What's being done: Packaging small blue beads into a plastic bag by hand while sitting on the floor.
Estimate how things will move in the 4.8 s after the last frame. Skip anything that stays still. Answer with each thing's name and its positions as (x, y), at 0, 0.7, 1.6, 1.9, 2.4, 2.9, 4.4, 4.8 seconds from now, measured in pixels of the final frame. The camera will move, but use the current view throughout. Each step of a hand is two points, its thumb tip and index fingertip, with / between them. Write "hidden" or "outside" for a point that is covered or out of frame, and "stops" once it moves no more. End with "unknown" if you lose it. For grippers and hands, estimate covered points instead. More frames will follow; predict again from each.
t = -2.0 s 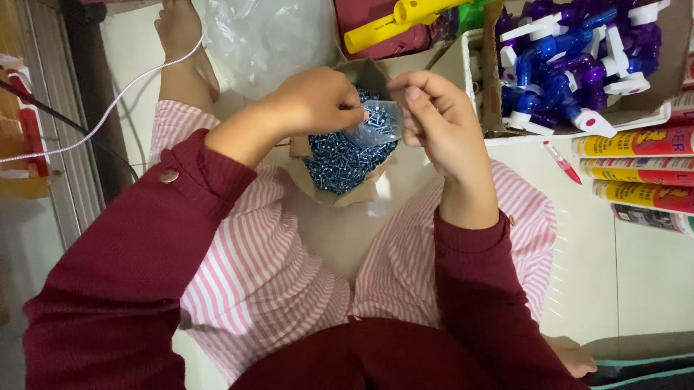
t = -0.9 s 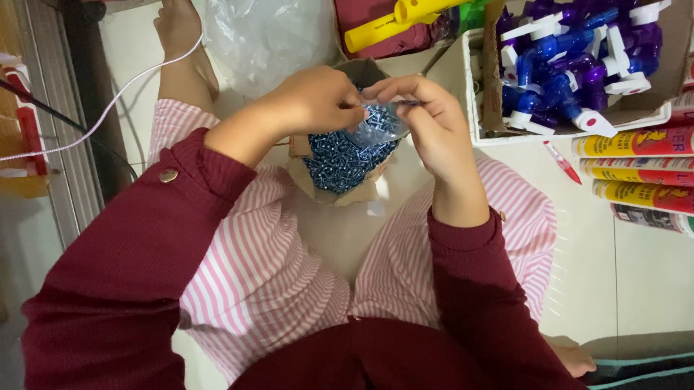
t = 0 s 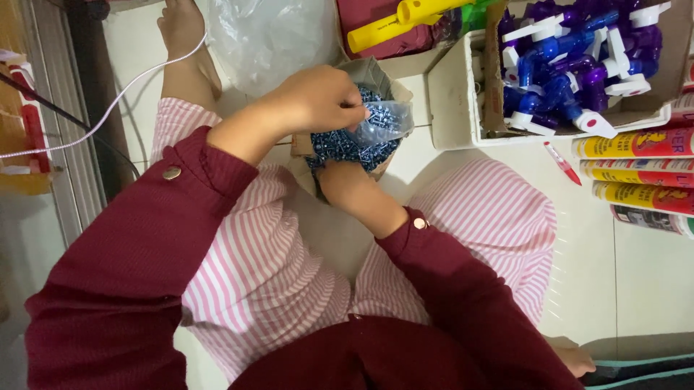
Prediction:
left hand: (366, 111)/(346, 137) (361, 113)/(334, 130) (364, 112)/(335, 127) (365, 113)/(346, 134) (366, 112)/(342, 134) (367, 112)/(345, 134) (366, 113)/(330, 123) (366, 111)/(329, 116)
right hand: (330, 182)/(324, 179) (334, 170)/(329, 175) (390, 101)/(398, 102) (398, 99)/(406, 101) (397, 98)/(407, 101) (398, 101)/(404, 104) (404, 97)/(382, 91) (388, 125)/(374, 130)

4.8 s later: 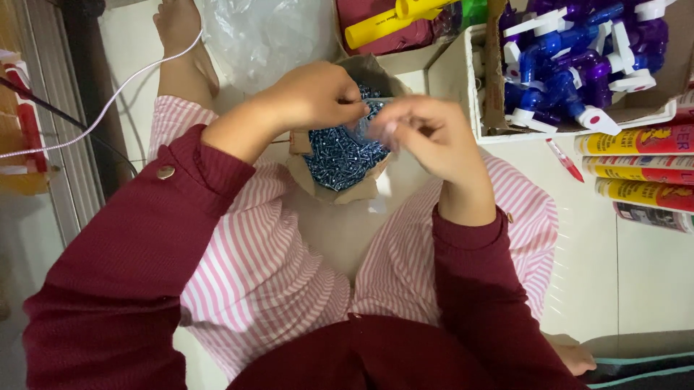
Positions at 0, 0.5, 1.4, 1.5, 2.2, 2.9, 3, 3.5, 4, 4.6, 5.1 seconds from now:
left hand: (365, 108)/(328, 113) (362, 108)/(342, 132) (360, 108)/(341, 133) (361, 108)/(341, 131) (364, 111)/(334, 128) (363, 111)/(330, 125) (364, 110)/(344, 132) (364, 109)/(347, 131) (364, 109)/(349, 134) (364, 108)/(332, 130) (365, 108)/(341, 132)
right hand: (387, 122)/(373, 127) (330, 179)/(329, 181) (322, 161)/(308, 162) (325, 159)/(312, 165) (420, 80)/(412, 79) (405, 91)/(392, 88) (401, 92)/(389, 92) (398, 118)/(375, 111) (394, 116)/(376, 101) (401, 93)/(378, 93) (345, 181)/(330, 185)

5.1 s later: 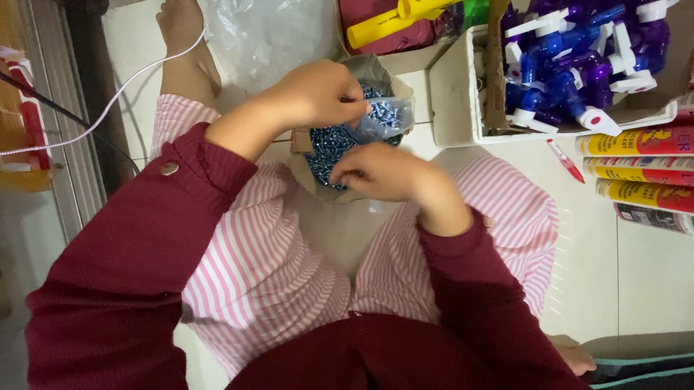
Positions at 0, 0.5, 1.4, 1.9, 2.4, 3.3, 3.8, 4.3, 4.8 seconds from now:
left hand: (365, 107)/(342, 131) (365, 108)/(330, 117) (365, 108)/(342, 131) (366, 108)/(333, 117) (366, 111)/(348, 130) (367, 111)/(340, 129) (363, 109)/(341, 129) (368, 110)/(335, 118) (375, 104)/(337, 117)
right hand: (346, 180)/(331, 184) (332, 180)/(327, 176) (332, 178)/(328, 182) (381, 135)/(364, 129) (399, 104)/(399, 99) (396, 105)/(392, 96) (392, 116)/(380, 99) (362, 189)/(343, 174) (334, 186)/(332, 185)

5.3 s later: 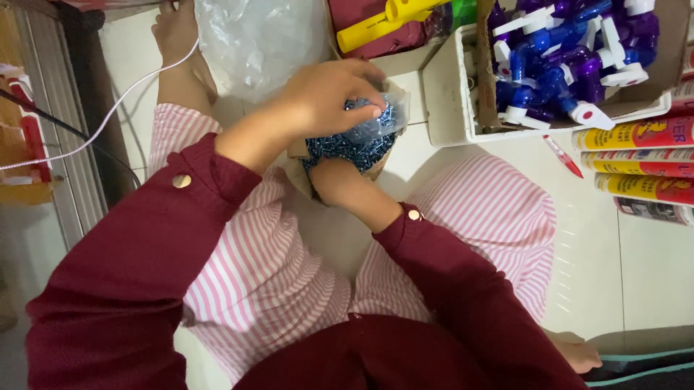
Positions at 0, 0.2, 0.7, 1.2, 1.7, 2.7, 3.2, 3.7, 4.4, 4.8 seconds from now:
left hand: (376, 108)/(383, 108) (370, 99)/(342, 108) (376, 106)/(367, 111) (363, 104)/(369, 105) (363, 109)/(376, 101) (358, 106)/(376, 101) (358, 105)/(351, 114) (363, 106)/(378, 100) (355, 118)/(373, 111) (362, 115)/(378, 105)
right hand: (326, 191)/(326, 189) (325, 186)/(326, 188) (327, 174)/(326, 182) (343, 164)/(334, 157) (372, 113)/(377, 93) (380, 101)/(378, 91) (381, 97)/(365, 96) (418, 152)/(414, 129) (401, 143)/(413, 118) (427, 98)/(423, 91)

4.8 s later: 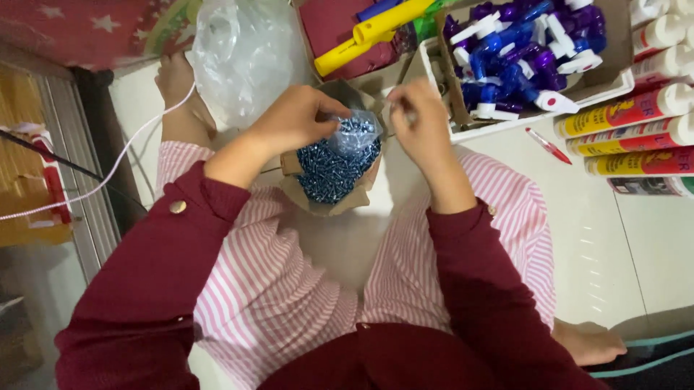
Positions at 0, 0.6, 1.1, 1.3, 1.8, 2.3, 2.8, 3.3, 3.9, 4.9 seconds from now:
small clear plastic bag of blue beads: (354, 132) (354, 132) (351, 133) (352, 131) (350, 133) (352, 132) (350, 125) (346, 132) (346, 132) (339, 135)
right hand: (396, 106)/(391, 101) (333, 204)/(319, 175) (327, 188)/(325, 194) (327, 188)/(326, 190) (296, 170)/(296, 176) (306, 168)/(302, 171) (329, 147)/(321, 145) (376, 113)/(360, 107) (374, 119)/(346, 102) (351, 122)/(333, 99)

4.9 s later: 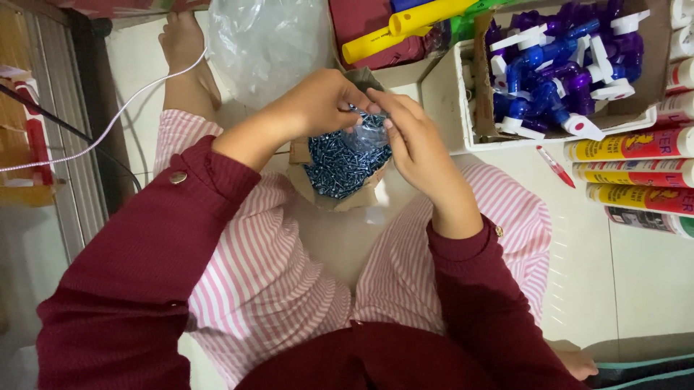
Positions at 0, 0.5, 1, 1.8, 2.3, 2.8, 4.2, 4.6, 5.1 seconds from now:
small clear plastic bag of blue beads: (368, 130) (369, 130) (369, 132) (381, 137) (450, 73) (407, 81) (415, 80) stops
empty clear plastic bag: hidden hidden hidden hidden hidden hidden hidden (327, 25) (366, 113)
left hand: (361, 120)/(374, 110) (359, 119)/(374, 113) (356, 121)/(373, 111) (365, 115)/(376, 115) (437, 56)/(444, 57) (402, 64)/(406, 64) (334, 69)/(295, 34) (311, 46)/(314, 22) (336, 109)/(374, 56)
right hand: (387, 119)/(371, 91) (394, 112)/(372, 94) (395, 89)/(378, 80) (386, 120)/(377, 115) (468, 50)/(457, 38) (421, 59)/(408, 49) (359, 146)/(349, 144) (374, 131)/(371, 119) (418, 100)/(408, 125)

